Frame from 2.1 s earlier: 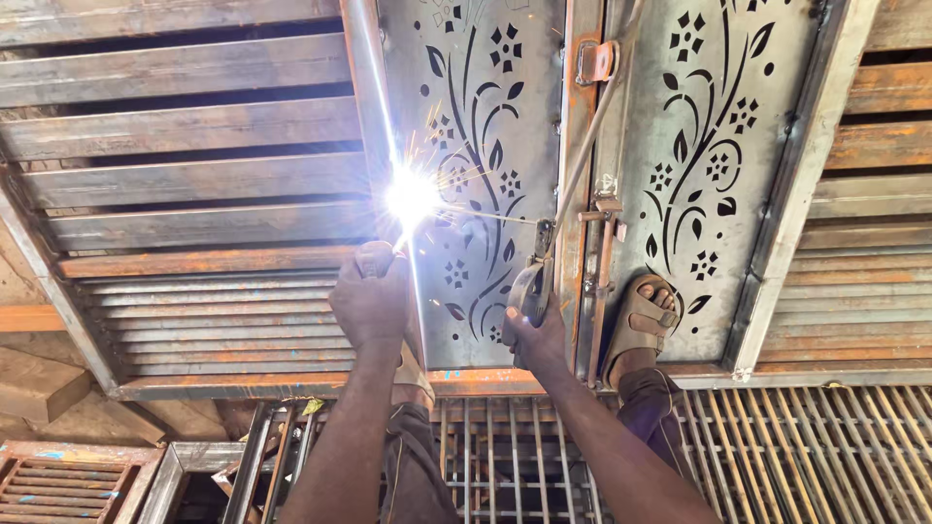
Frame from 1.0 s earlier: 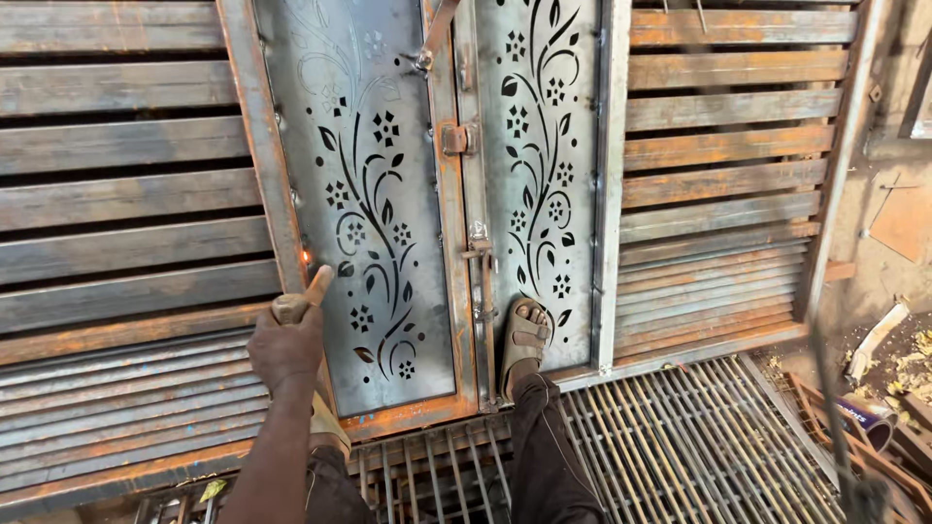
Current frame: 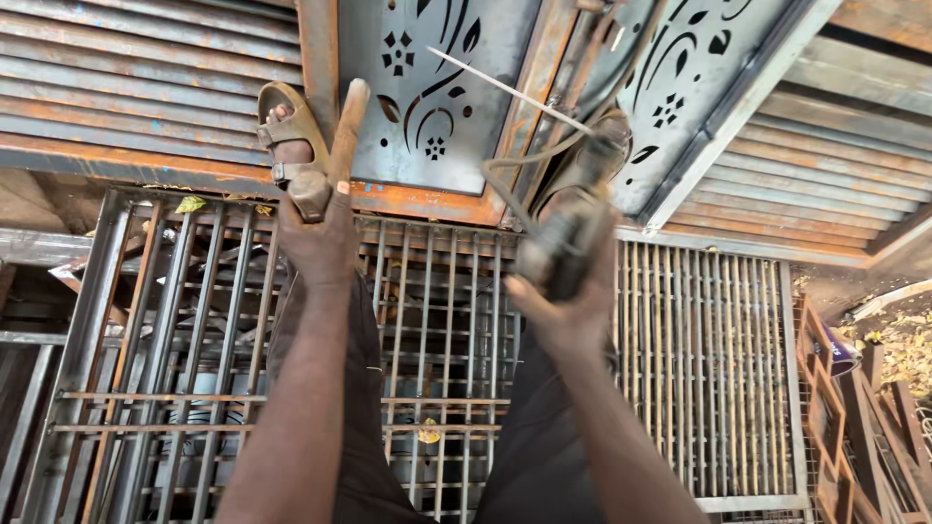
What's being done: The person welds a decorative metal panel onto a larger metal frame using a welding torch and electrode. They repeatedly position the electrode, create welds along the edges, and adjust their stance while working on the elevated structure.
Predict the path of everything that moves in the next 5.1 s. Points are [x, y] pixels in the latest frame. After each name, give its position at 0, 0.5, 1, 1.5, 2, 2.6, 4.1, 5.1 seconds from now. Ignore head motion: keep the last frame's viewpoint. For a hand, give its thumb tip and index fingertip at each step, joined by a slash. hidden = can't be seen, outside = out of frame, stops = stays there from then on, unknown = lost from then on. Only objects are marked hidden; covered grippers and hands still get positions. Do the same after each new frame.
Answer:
wooden-handled hammer: [333, 157] [311, 151] [295, 148] [296, 160] [298, 160] [296, 158] [295, 154] [310, 179]
welding electrode holder with rod and cable: [572, 218] [477, 144] [466, 145] [458, 141] [455, 132] [464, 126] [462, 128] [452, 174]
left hand: [343, 182]/[316, 180] [322, 176]/[279, 168] [306, 175]/[282, 173] [312, 183]/[286, 187] [313, 183]/[289, 187] [307, 183]/[286, 186] [311, 186]/[289, 187] [319, 216]/[302, 203]
right hand: [513, 285]/[598, 209] [427, 203]/[513, 141] [421, 182]/[492, 128] [423, 186]/[486, 131] [418, 176]/[476, 115] [427, 175]/[492, 118] [428, 172]/[489, 117] [410, 220]/[479, 162]

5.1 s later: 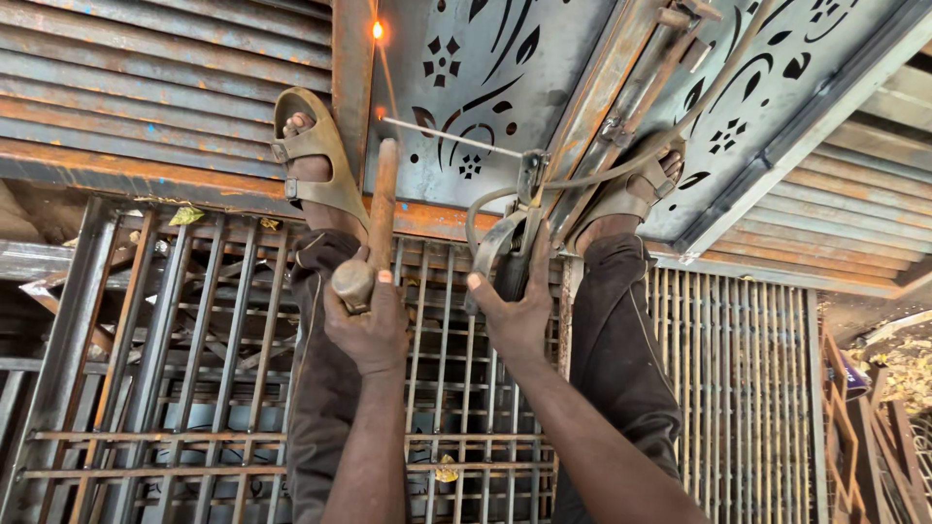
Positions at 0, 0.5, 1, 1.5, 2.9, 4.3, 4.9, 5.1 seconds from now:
wooden-handled hammer: [374, 233] [379, 222] [385, 230] [385, 235] [382, 234] [401, 252] [401, 281] [415, 279]
welding electrode holder with rod and cable: [518, 233] [511, 223] [513, 219] [522, 214] [521, 215] [558, 233] [499, 263] [496, 258]
left hand: [383, 272]/[363, 255] [390, 260]/[367, 246] [397, 268]/[374, 255] [397, 269]/[371, 258] [398, 271]/[368, 254] [432, 314]/[391, 275] [413, 324]/[389, 290] [433, 331]/[414, 299]
right hand: [474, 278]/[544, 221] [468, 269]/[538, 216] [475, 268]/[536, 214] [486, 256]/[541, 204] [492, 245]/[539, 206] [521, 276]/[570, 236] [464, 306]/[523, 247] [462, 304]/[519, 245]

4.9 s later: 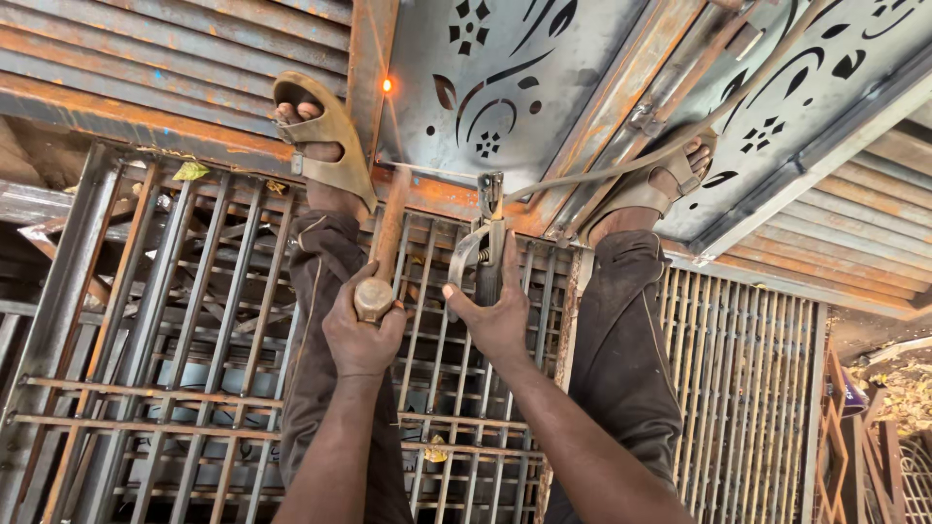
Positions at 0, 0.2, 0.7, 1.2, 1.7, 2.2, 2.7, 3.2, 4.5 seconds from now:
wooden-handled hammer: [384, 255] [399, 254] [394, 266] [393, 267] [391, 266] [388, 267] [390, 267] [392, 264] [422, 264]
welding electrode holder with rod and cable: [488, 245] [485, 239] [484, 239] [489, 238] [482, 244] [476, 245] [480, 245] [482, 243] [862, 374]
left hand: [393, 300]/[371, 263] [414, 308]/[396, 275] [412, 321]/[394, 296] [409, 322]/[392, 298] [409, 320]/[392, 298] [407, 320]/[389, 295] [408, 318]/[391, 296] [409, 321]/[393, 296] [435, 318]/[414, 293]
right hand: [448, 286]/[514, 230] [446, 284]/[510, 227] [449, 284]/[511, 225] [453, 279]/[508, 223] [447, 288]/[498, 230] [439, 288]/[498, 232] [444, 287]/[498, 234] [449, 284]/[506, 231] [872, 403]/[832, 373]

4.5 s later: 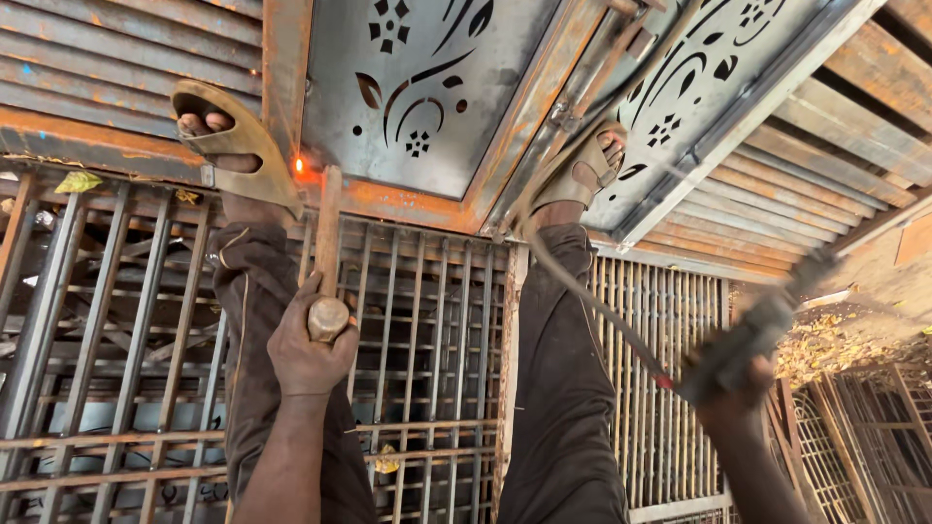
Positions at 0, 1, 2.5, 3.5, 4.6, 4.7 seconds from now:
wooden-handled hammer: [328, 262] [463, 167] [460, 180] [461, 183] stops
welding electrode holder with rod and cable: [750, 338] [630, 164] [601, 147] [601, 137] stops
left hand: [346, 319]/[320, 293] [490, 210]/[454, 179] [498, 228]/[459, 201] [503, 231]/[456, 193] [513, 230]/[464, 196] [518, 230]/[465, 195]
right hand: [759, 363]/[727, 340] [589, 253]/[664, 150] [575, 226]/[621, 126] [579, 217]/[627, 113] [581, 212]/[625, 108] [581, 213]/[621, 108]

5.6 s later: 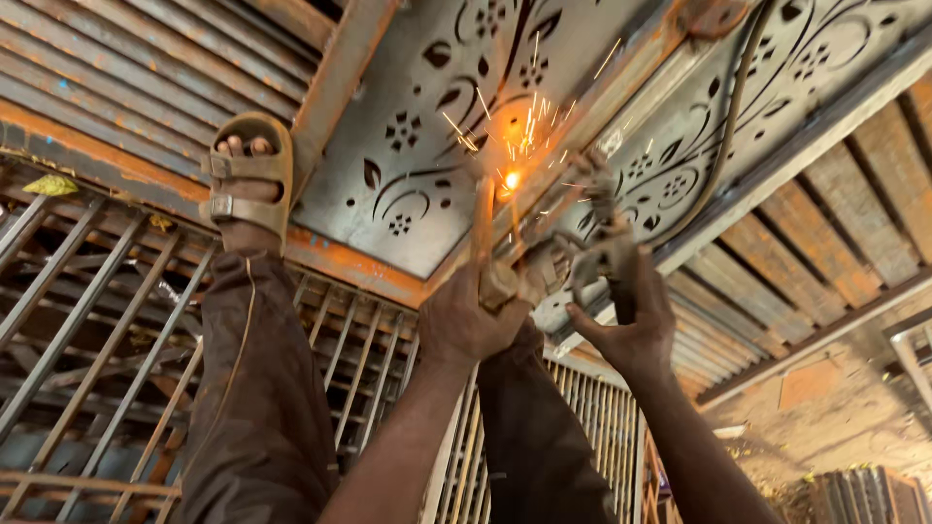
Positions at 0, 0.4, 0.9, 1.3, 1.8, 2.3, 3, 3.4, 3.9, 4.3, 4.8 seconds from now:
wooden-handled hammer: [488, 250] [522, 218] [510, 195] [481, 266] [353, 304] [317, 300] [320, 291] [321, 289] [329, 291] stops
welding electrode holder with rod and cable: [612, 245] [703, 330] [738, 323] [692, 311] [520, 299] [429, 269] [410, 270] stops
left hand: [526, 294]/[485, 253] [542, 254]/[510, 234] [538, 223]/[505, 217] [518, 295]/[483, 279] [371, 321]/[357, 318] [334, 320]/[335, 314] [339, 305]/[336, 308] [344, 304]/[324, 295] [349, 303]/[337, 300] stops
right hand: [571, 305]/[644, 240] [638, 380]/[737, 328] [683, 379]/[746, 327] [647, 370]/[709, 302] [496, 366]/[544, 276] [418, 331]/[451, 252] [404, 328]/[429, 251] [404, 329]/[429, 249] [404, 328]/[429, 250] [400, 327]/[426, 250] [392, 326]/[425, 249]

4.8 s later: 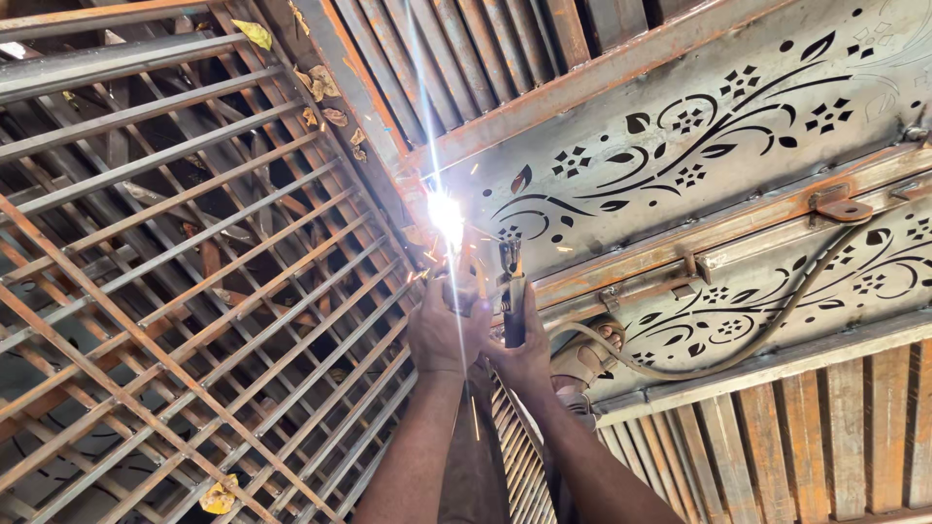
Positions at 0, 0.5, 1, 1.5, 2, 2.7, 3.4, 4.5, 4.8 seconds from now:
wooden-handled hammer: [459, 279] [461, 281] [464, 279] [468, 276] [459, 268] [464, 264] [468, 261] [482, 355] [489, 346]
welding electrode holder with rod and cable: [511, 294] [511, 296] [514, 293] [521, 292] [631, 367] [638, 409] [653, 419] [655, 383] [620, 355]
left hand: [486, 300]/[459, 287] [483, 298]/[453, 285] [487, 301]/[458, 281] [488, 297]/[462, 295] [477, 278]/[448, 273] [481, 277]/[456, 275] [482, 275]/[458, 273] [490, 382]/[473, 372] [497, 368]/[486, 364]
right hand: [476, 338]/[533, 286] [477, 343]/[536, 287] [480, 335]/[537, 284] [490, 338]/[539, 284] [585, 407]/[652, 362] [600, 457]/[659, 401] [606, 455]/[671, 407] [623, 435]/[683, 373] [595, 406]/[641, 343]

